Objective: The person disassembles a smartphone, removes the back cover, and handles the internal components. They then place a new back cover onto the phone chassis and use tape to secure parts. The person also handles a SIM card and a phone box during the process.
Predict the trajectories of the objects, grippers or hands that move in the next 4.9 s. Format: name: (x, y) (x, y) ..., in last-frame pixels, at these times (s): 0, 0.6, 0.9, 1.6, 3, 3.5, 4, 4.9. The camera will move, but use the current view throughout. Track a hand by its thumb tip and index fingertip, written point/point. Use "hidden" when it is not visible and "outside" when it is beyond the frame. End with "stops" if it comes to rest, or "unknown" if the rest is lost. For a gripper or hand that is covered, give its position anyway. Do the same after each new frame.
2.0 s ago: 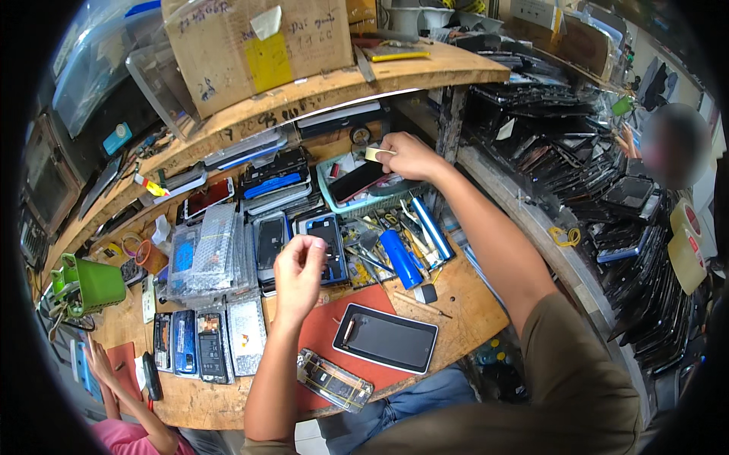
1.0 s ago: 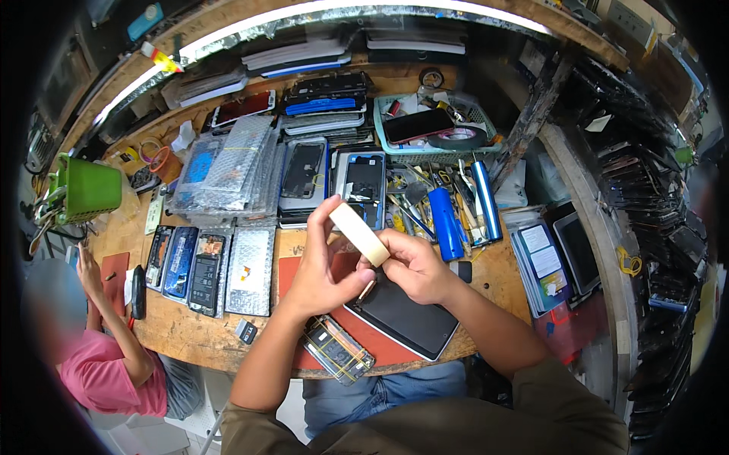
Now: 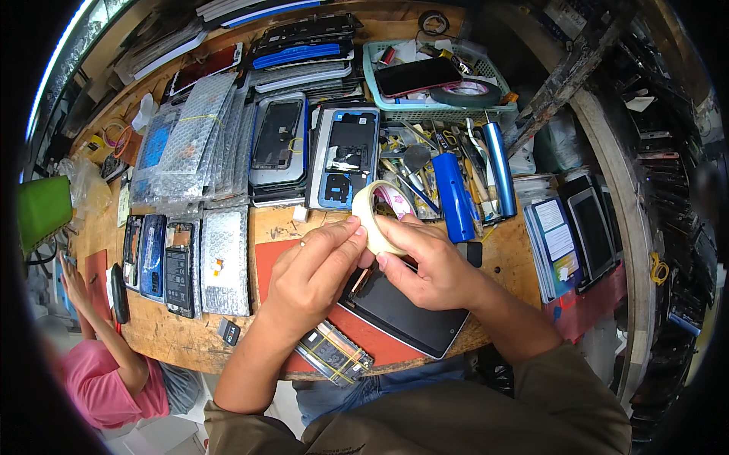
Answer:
roll of cream masking tape: (384, 216) (381, 216) (393, 236) (385, 206) (455, 144) stops
dark grey phone screen panel with flex cable: (404, 309) (404, 309) (404, 309) (404, 309) (404, 309) (394, 297) (405, 277) (405, 280)
small piece of masking tape: hidden hidden hidden hidden (383, 209) (398, 266) (460, 246) (392, 245)
left hand: (356, 249)/(361, 230) (340, 239)/(345, 230) (344, 245)/(354, 234) (362, 236)/(355, 233) (323, 218)/(317, 205) (331, 215)/(329, 211) (366, 231)/(372, 230) (384, 242)/(389, 232)
right hand: (381, 261)/(365, 219) (369, 258)/(358, 215) (384, 246)/(378, 194) (377, 250)/(384, 243) (389, 235)/(389, 205) (410, 327)/(411, 265) (439, 281)/(455, 240) (399, 245)/(413, 237)

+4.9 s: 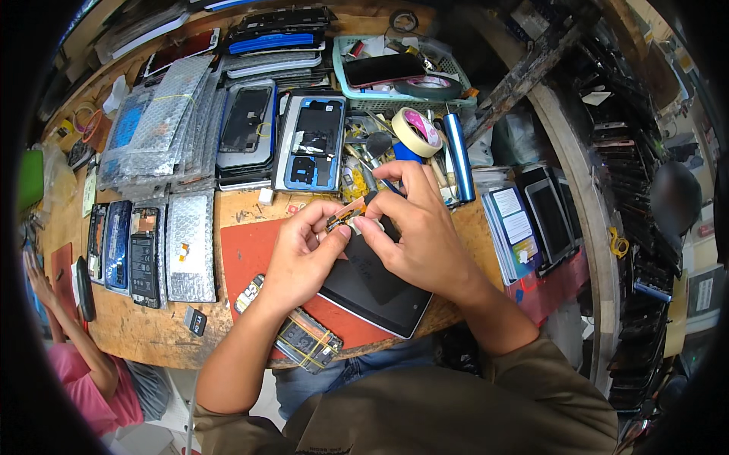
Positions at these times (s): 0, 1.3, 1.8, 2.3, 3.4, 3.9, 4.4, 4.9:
roll of cream masking tape: (417, 132) (417, 132) (417, 132) (419, 131) (348, 173) (337, 170) (314, 185) (327, 194)
dark grey phone screen panel with flex cable: (370, 259) (373, 253) (340, 225) (333, 211) (303, 187) (306, 174) (321, 188) (316, 179)
small piece of masking tape: (357, 224) (359, 227) (320, 185) (310, 177) hidden hidden hidden hidden
left hand: (349, 223)/(353, 214) (351, 227)/(349, 223) (310, 192)/(304, 178) (301, 188)/(278, 169) (316, 212)/(311, 205) (305, 204)/(297, 199) (281, 209)/(276, 215) (294, 215)/(289, 215)
right hand: (364, 224)/(377, 216) (369, 229)/(371, 225) (390, 193)/(389, 184) (409, 150)/(421, 138) (334, 229)/(320, 197) (327, 228)/(312, 189) (307, 242)/(297, 222) (326, 215)/(341, 220)

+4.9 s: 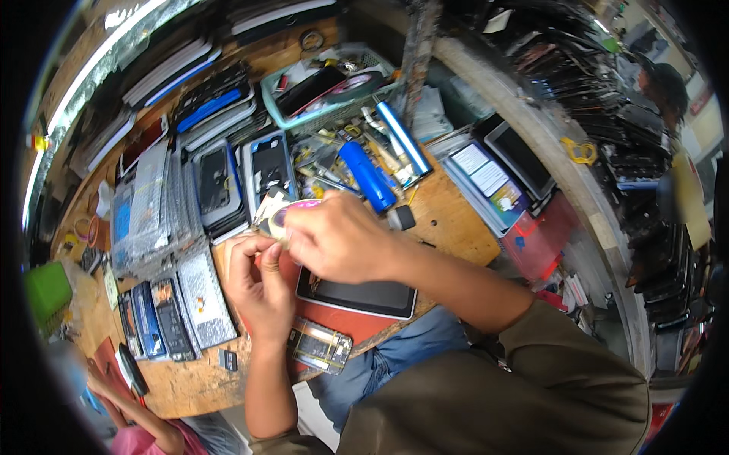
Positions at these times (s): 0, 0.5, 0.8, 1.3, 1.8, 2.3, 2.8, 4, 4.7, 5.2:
roll of cream masking tape: (294, 216) (373, 141) stops
dark grey phone screen panel with flex cable: (275, 207) (301, 229) (304, 207) (283, 186) (358, 277) stops
blue phone box lid with white labels: (486, 183) (486, 183) (486, 183) (486, 183) (486, 183) (486, 183) (486, 183) (486, 183) (481, 178) (472, 195)
small piece of masking tape: hidden (278, 209) (277, 191) (264, 175) (328, 267) stops
small piece of masking tape: hidden (273, 290) (291, 280) (303, 274) (322, 251) (326, 270) (328, 268) hidden hidden hidden
left hand: (265, 242)/(262, 243) (262, 296)/(262, 292) (282, 287)/(274, 280) (291, 278)/(277, 273) (322, 296)/(314, 281) (328, 305)/(318, 284) (337, 300)/(320, 280) (291, 316)/(287, 308) (292, 313)/(282, 291) (262, 339)/(254, 323)
right hand: (292, 233)/(308, 233) (325, 203)/(332, 182) (319, 186)/(316, 172) (306, 196)/(307, 186) (321, 244)/(326, 243) (330, 265)/(334, 257) (336, 263)/(332, 253) (391, 300)/(380, 256) (483, 208)/(503, 181) (501, 220)/(470, 202)

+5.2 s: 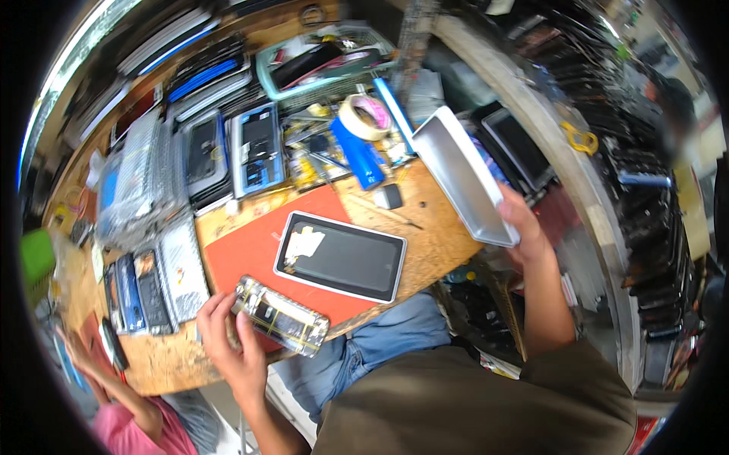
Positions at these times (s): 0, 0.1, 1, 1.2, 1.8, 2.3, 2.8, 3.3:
blue phone box lid with white labels: (465, 177) (425, 198) (305, 299) (353, 220) (329, 254) (337, 243) (328, 257) (477, 164)
left hand: (239, 314)/(232, 297) (245, 311)/(238, 296) (232, 305)/(224, 276) (231, 279)/(230, 260) (272, 254)/(270, 246) (253, 243)/(268, 244) (274, 248)/(272, 243) (240, 277)/(241, 268)
right hand: (493, 206)/(463, 186) (474, 219)/(426, 207) (345, 335)/(331, 272) (378, 272)/(373, 210) (368, 291)/(350, 242) (379, 286)/(364, 228) (368, 292)/(346, 240) (484, 195)/(502, 162)

